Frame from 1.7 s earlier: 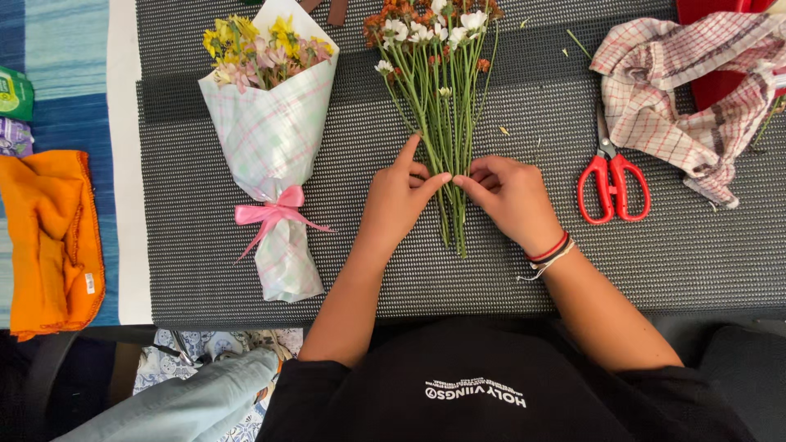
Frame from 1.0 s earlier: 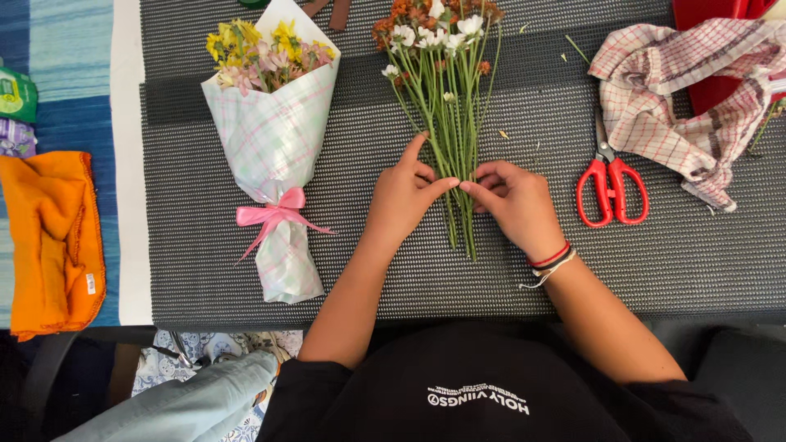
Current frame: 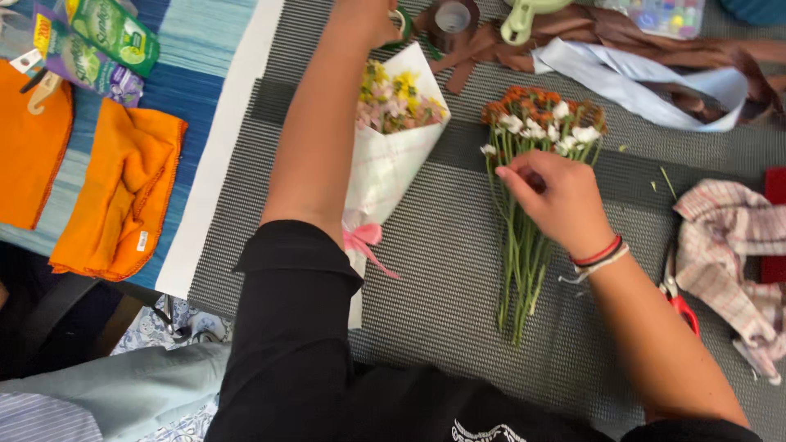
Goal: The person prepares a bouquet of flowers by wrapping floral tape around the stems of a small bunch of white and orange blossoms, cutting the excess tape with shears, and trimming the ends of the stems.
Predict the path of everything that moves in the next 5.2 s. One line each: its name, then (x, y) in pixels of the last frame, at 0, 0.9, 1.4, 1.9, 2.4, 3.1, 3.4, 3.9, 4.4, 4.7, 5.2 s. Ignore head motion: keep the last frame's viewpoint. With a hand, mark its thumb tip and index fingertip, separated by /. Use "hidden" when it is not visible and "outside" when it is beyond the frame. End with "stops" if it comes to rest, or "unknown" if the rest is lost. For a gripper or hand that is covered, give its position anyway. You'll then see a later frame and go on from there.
bunch of white and orange flowers: (531, 215) (531, 215) (531, 215) (531, 215) (541, 196) (556, 198) (566, 195) (573, 193) (574, 195) (580, 195) (573, 200)
green floral tape roll: (395, 27) outside (519, 185) (447, 243) (438, 243) (452, 242) (501, 244) (512, 247) (522, 234) stops
right hand: (502, 173)/(511, 177) outside (559, 186)/(556, 171) (531, 261)/(588, 223) (503, 272)/(550, 214) (532, 264)/(586, 206) (547, 261)/(597, 200) (555, 257)/(604, 196) (552, 264)/(607, 204) (561, 262)/(617, 203) (626, 248)/(608, 222)

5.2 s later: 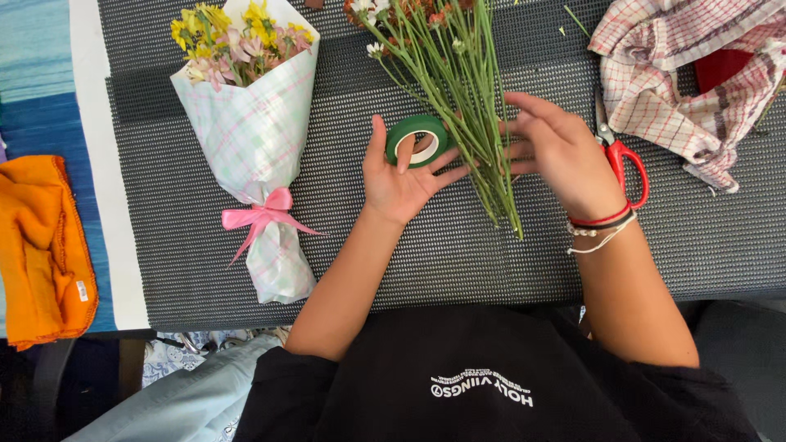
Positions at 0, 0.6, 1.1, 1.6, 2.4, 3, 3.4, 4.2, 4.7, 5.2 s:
bunch of white and orange flowers: (457, 83) (455, 84) (442, 94) stops
green floral tape roll: (416, 141) (416, 141) (415, 143) (396, 145) (380, 155) (348, 138) (357, 154) (340, 150) stops
red-handled scissors: (613, 155) (613, 155) (613, 155) (613, 155) (613, 155) (607, 156) (607, 166) (418, 219) (403, 208) (400, 207)
left hand: (376, 117)/(404, 170) (375, 116)/(401, 171) (396, 120)/(401, 173) (415, 148)/(406, 148) (379, 146)/(366, 151) (339, 147)/(343, 135) (348, 152)/(353, 138) (355, 129)/(335, 140) stops
right hand: (524, 115)/(505, 93) (496, 146)/(489, 122) (502, 128)/(489, 120) (502, 121)/(496, 120) (501, 109)/(513, 97) (595, 175)/(626, 165) (598, 180)/(626, 168) (420, 208)/(405, 239) (400, 196)/(395, 220) (396, 194)/(391, 215)

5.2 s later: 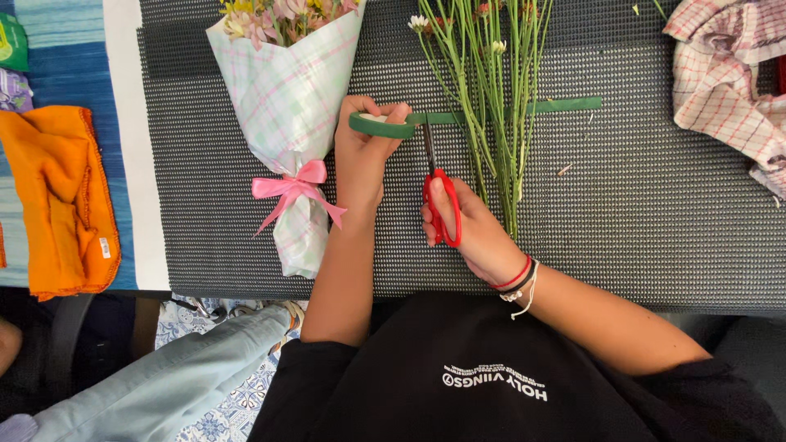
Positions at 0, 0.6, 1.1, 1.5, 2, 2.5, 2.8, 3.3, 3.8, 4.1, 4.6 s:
green floral tape roll: (382, 125) (384, 125) (374, 149) outside outside outside stops
red-handled scissors: (438, 190) (438, 191) (515, 192) (631, 60) (629, 46) (638, 38) (673, 9) (674, 16) stops
left hand: (399, 105)/(376, 115) (403, 105)/(379, 116) (382, 113)/(360, 131) outside unknown
right hand: (436, 176)/(426, 199) (433, 180)/(425, 199) (520, 179)/(497, 199) (623, 90)/(655, 60) (620, 73)/(651, 44) (621, 65)/(663, 41) (652, 33)/(697, 26) (595, 108)/(603, 79) (593, 103)/(587, 96) (585, 98)/(577, 95) (529, 102)/(528, 98)

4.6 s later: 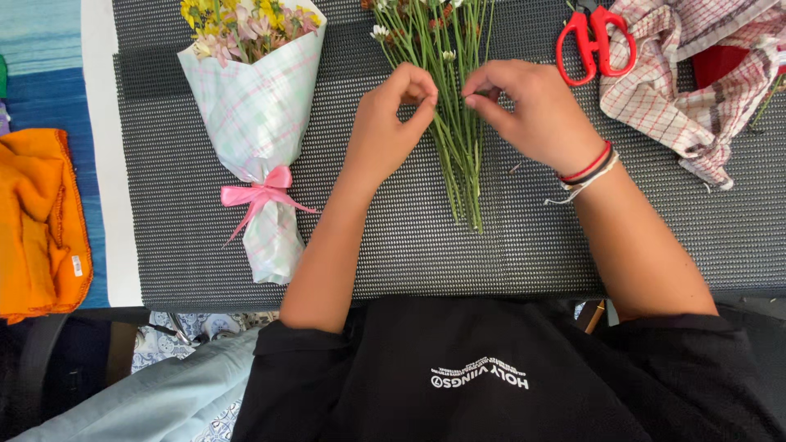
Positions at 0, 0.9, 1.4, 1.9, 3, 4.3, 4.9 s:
left hand: (434, 101)/(433, 98) (451, 108)/(445, 86) (449, 99)/(453, 90) (458, 118)/(464, 91) (449, 100)/(461, 85) (455, 109)/(479, 101) (446, 103)/(474, 90)

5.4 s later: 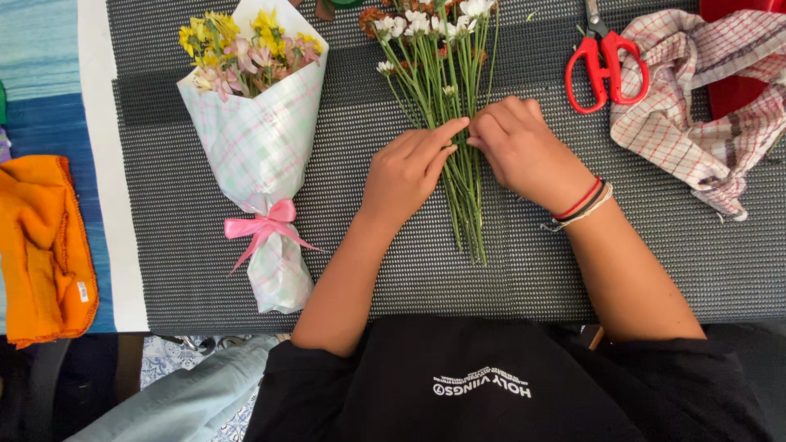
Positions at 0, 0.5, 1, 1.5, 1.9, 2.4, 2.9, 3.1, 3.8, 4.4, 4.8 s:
left hand: (451, 146)/(464, 117) (440, 144)/(448, 131) (428, 152)/(430, 152) (461, 138)/(453, 140) (462, 142)/(466, 127) (461, 146)/(464, 137) (454, 142)/(459, 135) (454, 144)/(457, 137) (454, 150)/(458, 144) (454, 146)/(449, 150) (450, 149)/(452, 156)
right hand: (473, 139)/(482, 139) (487, 136)/(497, 136) (492, 132)/(501, 137) (483, 137)/(487, 135) (478, 138)/(477, 131) (471, 132)/(460, 125) (469, 142)/(468, 139) (471, 155)/(471, 153) (466, 142)/(455, 132) (462, 142)/(461, 136) (471, 137)/(479, 144)

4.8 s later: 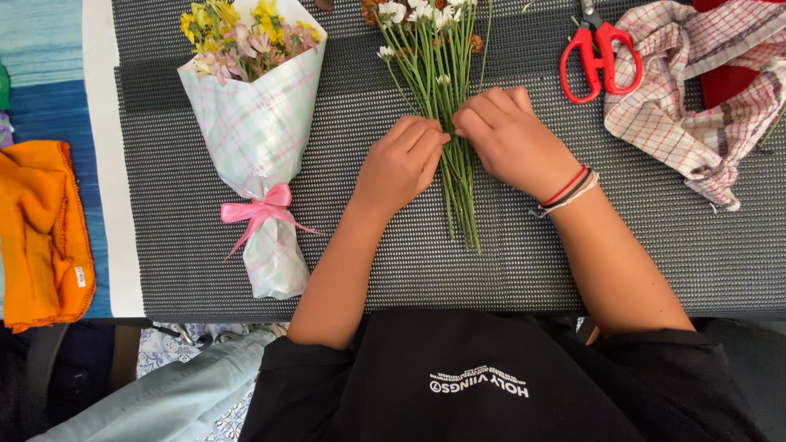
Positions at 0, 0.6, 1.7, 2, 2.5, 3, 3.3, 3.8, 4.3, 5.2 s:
red-handled scissors: (596, 42) (596, 42) (596, 42) (596, 42) (596, 42) (596, 42) (594, 47) (557, 113) (514, 155) (510, 155)
left hand: (443, 136)/(445, 143) (436, 141)/(440, 141) (449, 131)/(443, 91) (455, 139)/(451, 89) (454, 134)/(451, 93) (457, 139)/(463, 110) (455, 137)/(459, 127) (446, 129)/(449, 116) stops
right hand: (464, 125)/(472, 132) (484, 122)/(484, 123) (459, 132)/(448, 116) (461, 130)/(456, 128) (464, 125)/(461, 105) (473, 116)/(476, 97) (580, 75)/(620, 50) (537, 167)/(582, 109) (510, 191)/(537, 147) (506, 185)/(532, 152)

